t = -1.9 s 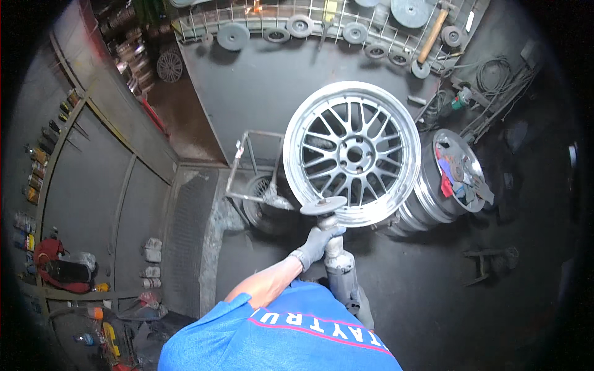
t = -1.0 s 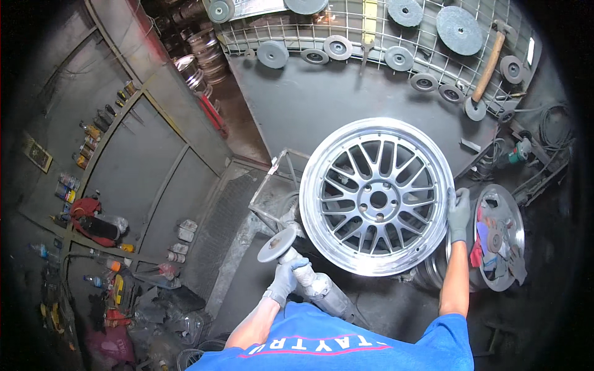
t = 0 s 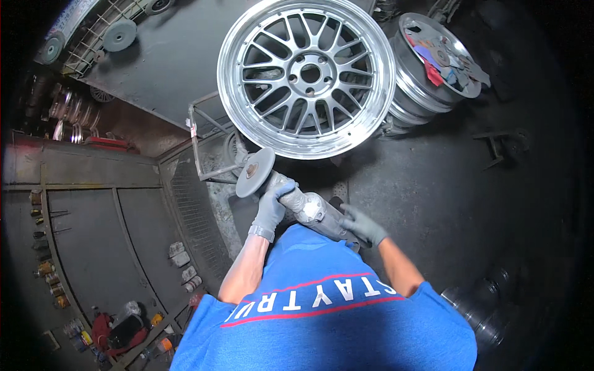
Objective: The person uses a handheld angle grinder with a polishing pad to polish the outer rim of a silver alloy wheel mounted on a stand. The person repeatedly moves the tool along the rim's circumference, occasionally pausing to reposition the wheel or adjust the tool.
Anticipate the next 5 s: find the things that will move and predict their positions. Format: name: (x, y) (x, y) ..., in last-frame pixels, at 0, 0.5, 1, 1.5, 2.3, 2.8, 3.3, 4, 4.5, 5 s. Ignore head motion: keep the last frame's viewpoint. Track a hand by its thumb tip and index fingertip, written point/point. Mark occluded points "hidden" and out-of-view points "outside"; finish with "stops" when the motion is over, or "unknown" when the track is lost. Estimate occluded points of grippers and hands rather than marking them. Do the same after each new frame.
grey handheld grinder with polishing disc: (309, 209) (352, 197) (395, 169) (382, 184) (315, 207) (350, 203) (405, 163) (352, 197) (339, 200) (392, 177)
left hand: (288, 187)/(288, 181) (344, 160)/(339, 159) (376, 133)/(373, 135) (369, 145)/(365, 145) (322, 165)/(319, 162) (350, 163)/(346, 160) (384, 132)/(383, 133) (347, 160)/(341, 156) (334, 161)/(330, 158) (375, 142)/(370, 141)
right hand: (338, 223)/(342, 202) (379, 223)/(371, 220) (426, 193)/(417, 194) (411, 207)/(400, 209) (331, 245)/(322, 242) (370, 233)/(360, 235) (435, 179)/(428, 177) (380, 223)/(366, 228) (364, 230)/(348, 233) (420, 196)/(410, 202)

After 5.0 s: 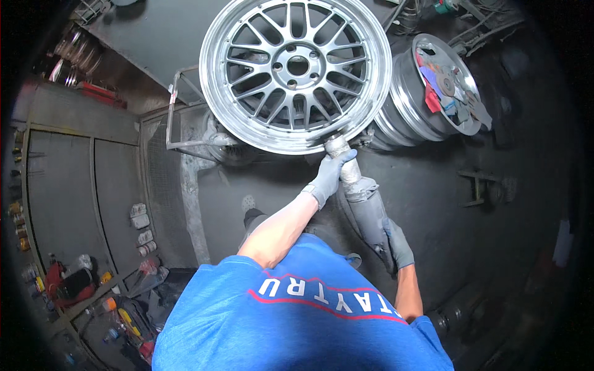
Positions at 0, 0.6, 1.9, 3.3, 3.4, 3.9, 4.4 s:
grey handheld grinder with polishing disc: (360, 191) (305, 201) (305, 200) (350, 191) (348, 191) (390, 175) (340, 194)
left hand: (352, 152)/(347, 149) (309, 162)/(303, 156) (307, 160)/(302, 155) (339, 154)/(333, 150) (336, 153)/(331, 150) (375, 138)/(371, 136) (332, 156)/(326, 152)
right hand: (384, 218)/(374, 221) (326, 235)/(313, 234) (327, 233)/(312, 233) (380, 215)/(373, 216) (378, 214)/(369, 217) (417, 199)/(408, 201) (369, 221)/(356, 222)

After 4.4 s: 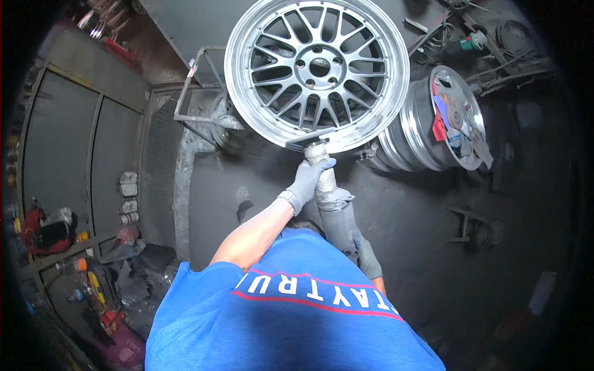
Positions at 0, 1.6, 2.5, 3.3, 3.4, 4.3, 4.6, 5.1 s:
grey handheld grinder with polishing disc: (333, 200) (271, 190) (261, 200) (346, 198) (345, 199) (283, 196) (312, 204) (333, 206)
left hand: (333, 161)/(328, 157) (234, 175)/(231, 170) (253, 172)/(256, 167) (349, 155)/(345, 155) (348, 157)/(343, 157) (301, 156)/(298, 153) (321, 162)/(318, 159) (335, 164)/(332, 161)
right hand: (356, 232)/(344, 231) (392, 73)/(399, 75) (277, 231)/(288, 216) (361, 241)/(353, 236) (360, 241)/(353, 235) (285, 242)/(277, 236) (322, 247)/(317, 241) (347, 248)/(341, 241)

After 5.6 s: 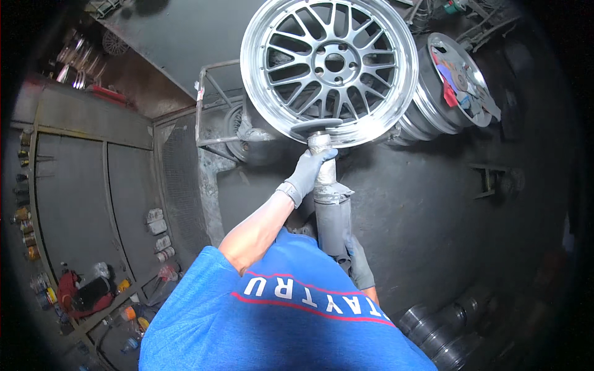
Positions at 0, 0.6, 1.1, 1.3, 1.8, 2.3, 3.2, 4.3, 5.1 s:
grey handheld grinder with polishing disc: (331, 195) (372, 195) (343, 202) (324, 200) (322, 199) (317, 197) (384, 191) (387, 185) (343, 190)
left hand: (334, 152)/(330, 149) (371, 154)/(367, 153) (348, 157)/(346, 159) (336, 156)/(335, 159) (337, 155)/(339, 158) (328, 153)/(327, 154) (373, 148)/(375, 152) (373, 145)/(370, 143) (334, 148)/(329, 145)
right hand: (350, 236)/(338, 232) (390, 238)/(381, 234) (352, 248)/(348, 242) (329, 250)/(326, 243) (321, 250)/(317, 245) (324, 249)/(318, 244) (404, 232)/(400, 227) (412, 222)/(407, 217) (371, 228)/(361, 226)

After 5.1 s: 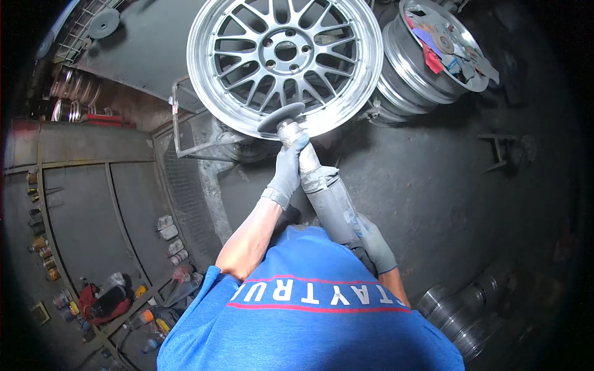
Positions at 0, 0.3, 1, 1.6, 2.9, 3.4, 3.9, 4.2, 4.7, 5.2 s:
grey handheld grinder with polishing disc: (320, 181) (358, 178) (378, 168) (334, 185) (329, 182) (307, 194) (306, 196) (298, 198) (282, 201) (330, 188)
left hand: (304, 138)/(303, 135) (340, 136)/(339, 134) (357, 123)/(363, 129) (321, 140)/(320, 140) (313, 139)/(312, 136) (281, 164)/(281, 159) (271, 186)/(267, 179) (266, 189)/(261, 182) (259, 178)/(261, 174) (310, 146)/(309, 147)
right hand: (354, 219)/(347, 215) (391, 214)/(386, 210) (406, 212)/(406, 206) (363, 229)/(359, 224) (358, 223)/(354, 218) (346, 215)/(346, 202) (351, 8)/(365, 5) (355, 19)/(368, 22) (332, 169)/(337, 158) (360, 223)/(357, 210)

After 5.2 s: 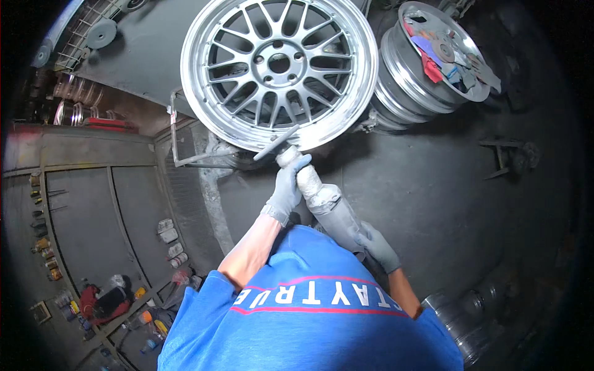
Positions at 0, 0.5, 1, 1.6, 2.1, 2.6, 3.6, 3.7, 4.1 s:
grey handheld grinder with polishing disc: (324, 200) (368, 184) (318, 203) (347, 198) (390, 171) (317, 197) (344, 194) (330, 196) (287, 195)
left hand: (306, 158)/(304, 159) (353, 138)/(354, 141) (316, 155)/(319, 160) (339, 151)/(338, 153) (368, 126)/(371, 129) (308, 152)/(306, 149) (330, 148)/(327, 144) (317, 151)/(315, 146) (281, 148)/(280, 146)
right hand: (354, 236)/(351, 223) (398, 232)/(396, 220) (335, 256)/(338, 242) (370, 242)/(367, 234) (421, 214)/(418, 204) (347, 239)/(340, 233) (374, 229)/(367, 224) (360, 234)/(353, 228) (311, 239)/(303, 233)

